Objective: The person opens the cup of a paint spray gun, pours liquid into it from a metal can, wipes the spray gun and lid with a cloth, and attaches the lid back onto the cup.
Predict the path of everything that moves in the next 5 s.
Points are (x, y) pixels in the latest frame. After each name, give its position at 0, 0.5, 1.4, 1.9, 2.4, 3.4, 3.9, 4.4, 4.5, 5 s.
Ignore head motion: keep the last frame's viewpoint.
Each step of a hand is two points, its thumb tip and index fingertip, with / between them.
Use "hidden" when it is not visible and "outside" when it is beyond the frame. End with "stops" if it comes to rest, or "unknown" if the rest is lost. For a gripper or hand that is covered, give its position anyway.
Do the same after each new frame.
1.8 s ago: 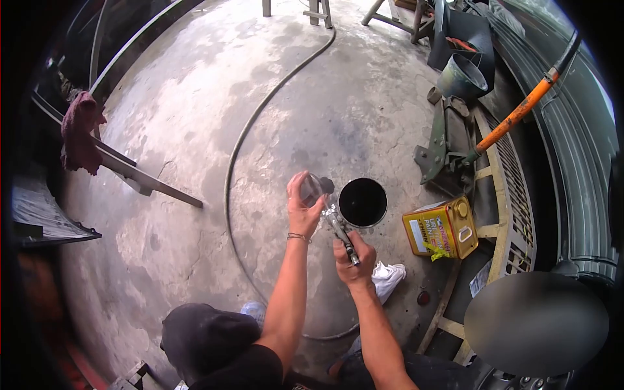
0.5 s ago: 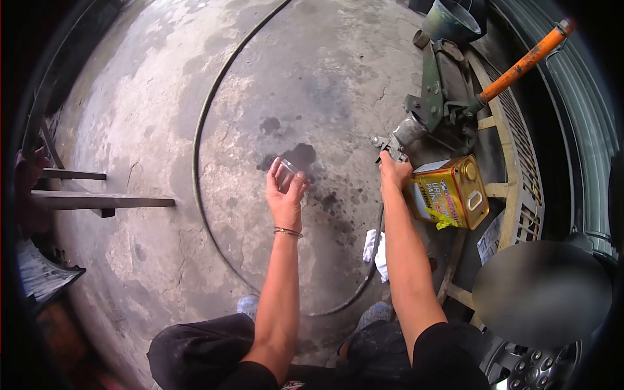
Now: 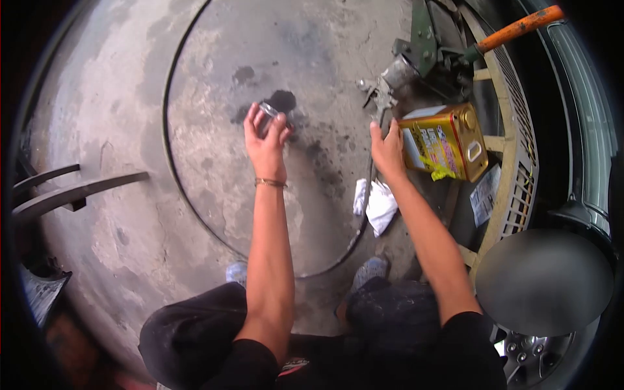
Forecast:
round metal cup lid: (267, 119) (316, 125) (286, 121) (290, 125) (329, 135) (372, 145) (384, 171) (383, 170) (382, 167) (374, 145)
white cloth: (377, 205) (377, 205) (377, 205) (381, 253) (346, 160) (384, 143) (387, 183) (382, 195) (378, 194) (377, 188)
left hand: (280, 115)/(258, 104) (328, 121)/(306, 105) (306, 124)/(277, 99) (304, 124)/(284, 101) (324, 143)/(326, 97) (354, 129)/(380, 114) (374, 157)/(389, 127) (376, 161)/(385, 146) (376, 158)/(383, 138) (364, 140)/(376, 122)
right hand: (369, 125)/(388, 119) (434, 220)/(432, 218) (397, 264)/(398, 261) (421, 242)/(414, 250) (387, 123)/(372, 117) (412, 175)/(405, 143) (403, 179)/(401, 163) (398, 172)/(395, 157) (397, 170)/(398, 157) (394, 163)/(389, 139)

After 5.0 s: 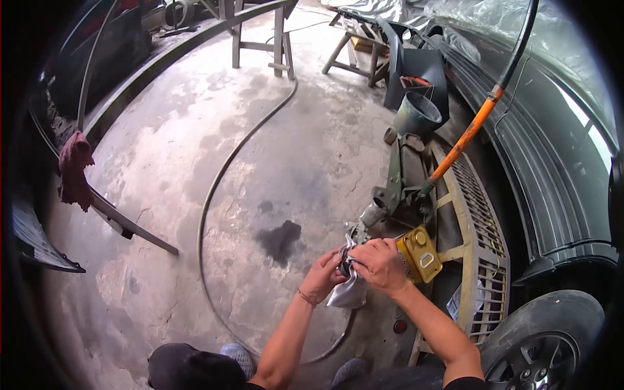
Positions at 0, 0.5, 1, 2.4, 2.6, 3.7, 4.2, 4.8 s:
white cloth: (348, 288) (349, 290) (352, 280) (305, 263) (315, 275) (328, 305) stops
gold metal thinner can: (416, 255) (416, 255) (416, 255) (416, 255) (416, 255) (416, 255) (414, 252) (451, 230)
left hand: (339, 256)/(348, 247) (347, 259)/(350, 245) (344, 241)/(347, 238) (305, 244)/(336, 240) (302, 253)/(325, 252) (363, 257)/(351, 246) (359, 226)/(351, 229) (361, 231)/(345, 231)
right hand: (356, 269)/(352, 254) (360, 264)/(357, 255) (363, 265)/(360, 251) (318, 251)/(316, 246) (331, 246)/(333, 252) (371, 303)/(377, 297) (407, 275)/(424, 255) (454, 259)/(486, 227)

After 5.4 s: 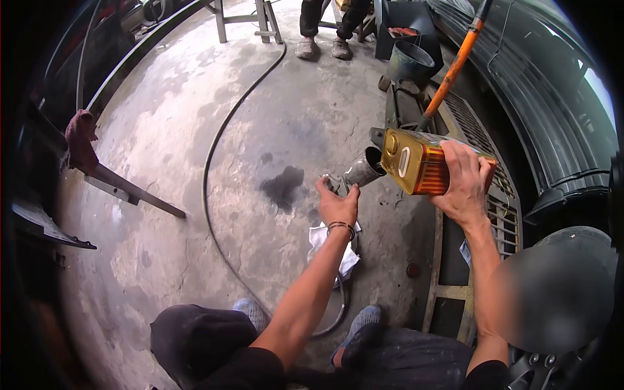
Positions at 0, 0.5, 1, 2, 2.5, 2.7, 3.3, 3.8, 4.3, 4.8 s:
metal paint spray gun with cup: (357, 174) (348, 180) (353, 204) (312, 213) (347, 222) (350, 223) (357, 226) (335, 220) (336, 196) (341, 226)
white cloth: (333, 249) (333, 249) (333, 249) (345, 236) (359, 214) (374, 218) (379, 227) (364, 224) (354, 208) (361, 220)
gold metal thinner can: (429, 164) (409, 168) (418, 198) stops
left hand: (354, 185)/(325, 179) (340, 194)/(318, 187) (347, 221)/(330, 210) (300, 236)/(282, 222) (354, 235)/(333, 230) (366, 241)/(343, 232) (364, 241)/(339, 220) (348, 235)/(322, 215) (332, 217)/(303, 208) (340, 235)/(336, 223)
right hand: (436, 187)/(444, 143) (430, 193)/(443, 153) (419, 221)/(440, 202) (375, 214)/(369, 207) (359, 251)/(368, 217) (366, 247)/(395, 224) (374, 267)/(384, 249) (347, 238)/(366, 238) (350, 189)/(358, 176) (362, 201)/(364, 186)

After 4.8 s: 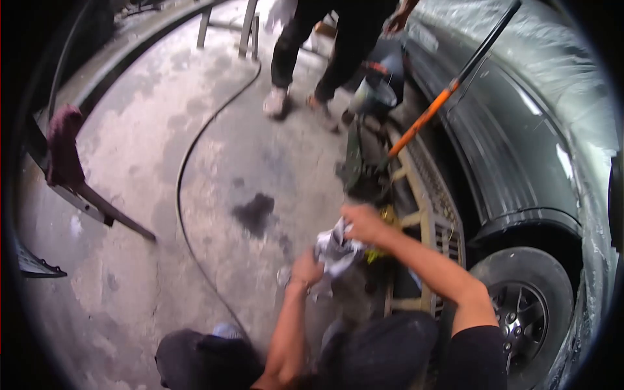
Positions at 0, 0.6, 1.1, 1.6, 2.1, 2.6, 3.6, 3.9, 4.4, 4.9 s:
metal paint spray gun with cup: (320, 253) (321, 233) (320, 237) (315, 250) (248, 265) (269, 249) (289, 242) (317, 239) stops
white cloth: (339, 249) (325, 252) (347, 249) (331, 273) (325, 273) (315, 272) (325, 276) stops
left hand: (320, 262)/(314, 251) (309, 247)/(292, 232) (308, 253)/(294, 238) (311, 261)/(306, 253) (259, 274)/(255, 276) (274, 264)/(271, 262) (295, 263)/(280, 253) (307, 258)/(292, 241) (313, 259)/(294, 241) (314, 259)/(294, 241)
right hand: (345, 234)/(346, 221) (332, 259)/(334, 232) (363, 248)/(354, 235) (342, 237)/(326, 236) (335, 258)/(333, 258) (320, 282)/(322, 270) (381, 248)/(388, 238) (390, 245)/(418, 221) (394, 244)/(405, 220) (393, 240)/(386, 227)

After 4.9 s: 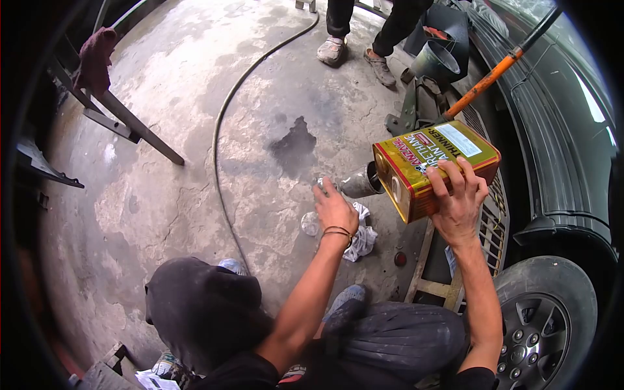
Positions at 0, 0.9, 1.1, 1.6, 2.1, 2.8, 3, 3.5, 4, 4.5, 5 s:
metal paint spray gun with cup: (353, 186) (344, 188) (343, 187) (351, 109) (316, 93) (278, 118) (260, 131) (298, 144) (354, 163) (355, 168) (358, 162)
white cloth: (360, 234) (360, 234) (360, 234) (360, 234) (360, 234) (360, 234) (360, 234) (356, 230) (403, 200) (391, 154) (386, 182)
gold metal thinner can: (432, 170) (425, 160) (421, 158) (428, 113) outside outside hidden hidden hidden hidden hidden
left hand: (343, 204)/(324, 179) (331, 209)/(316, 183) (329, 208)/(313, 183) (337, 137)/(311, 116) (299, 128)/(280, 105) (273, 145)/(255, 133) (261, 158)/(247, 147) (290, 168)/(282, 154) (336, 183)/(332, 164) (346, 190)/(342, 170) (346, 180)/(339, 161)
right hand: (436, 195)/(429, 170) (423, 193)/(413, 180) (421, 190)/(411, 175) (430, 147)/(466, 108) outside outside (369, 123)/(379, 123) (370, 218)/(368, 210) (413, 174)/(406, 165) (382, 164)/(378, 165) (390, 165)/(377, 160)

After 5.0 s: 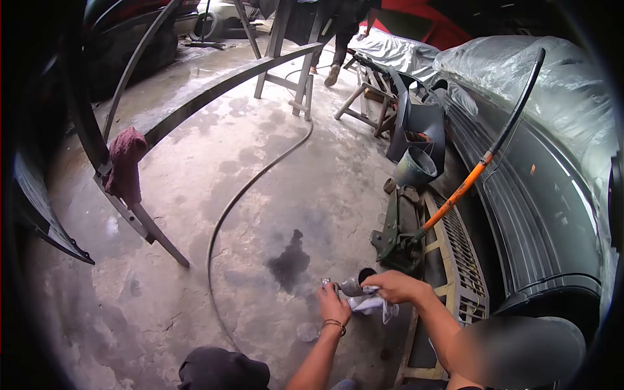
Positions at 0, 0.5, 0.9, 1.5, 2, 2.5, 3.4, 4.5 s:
metal paint spray gun with cup: (351, 286) (358, 271) (362, 259) (370, 274) (382, 293) (347, 281) (343, 286) (350, 285)
white cloth: (374, 303) (366, 287) (381, 301) (371, 288) (358, 296) (430, 308) (383, 321) (363, 330)
left hand: (340, 299)/(334, 283) (343, 288)/(342, 273) (352, 280)/(349, 273) (355, 289)/(354, 278) (362, 304)/(362, 288) (342, 295)/(328, 284) (400, 304)/(410, 298) (324, 310)/(321, 300)
right hand: (378, 290)/(367, 286) (388, 267)/(382, 255) (384, 277)/(393, 264) (395, 285)/(390, 276) (389, 288)/(381, 285) (450, 271)/(443, 277) (410, 298)/(408, 294) (333, 303)/(340, 305)

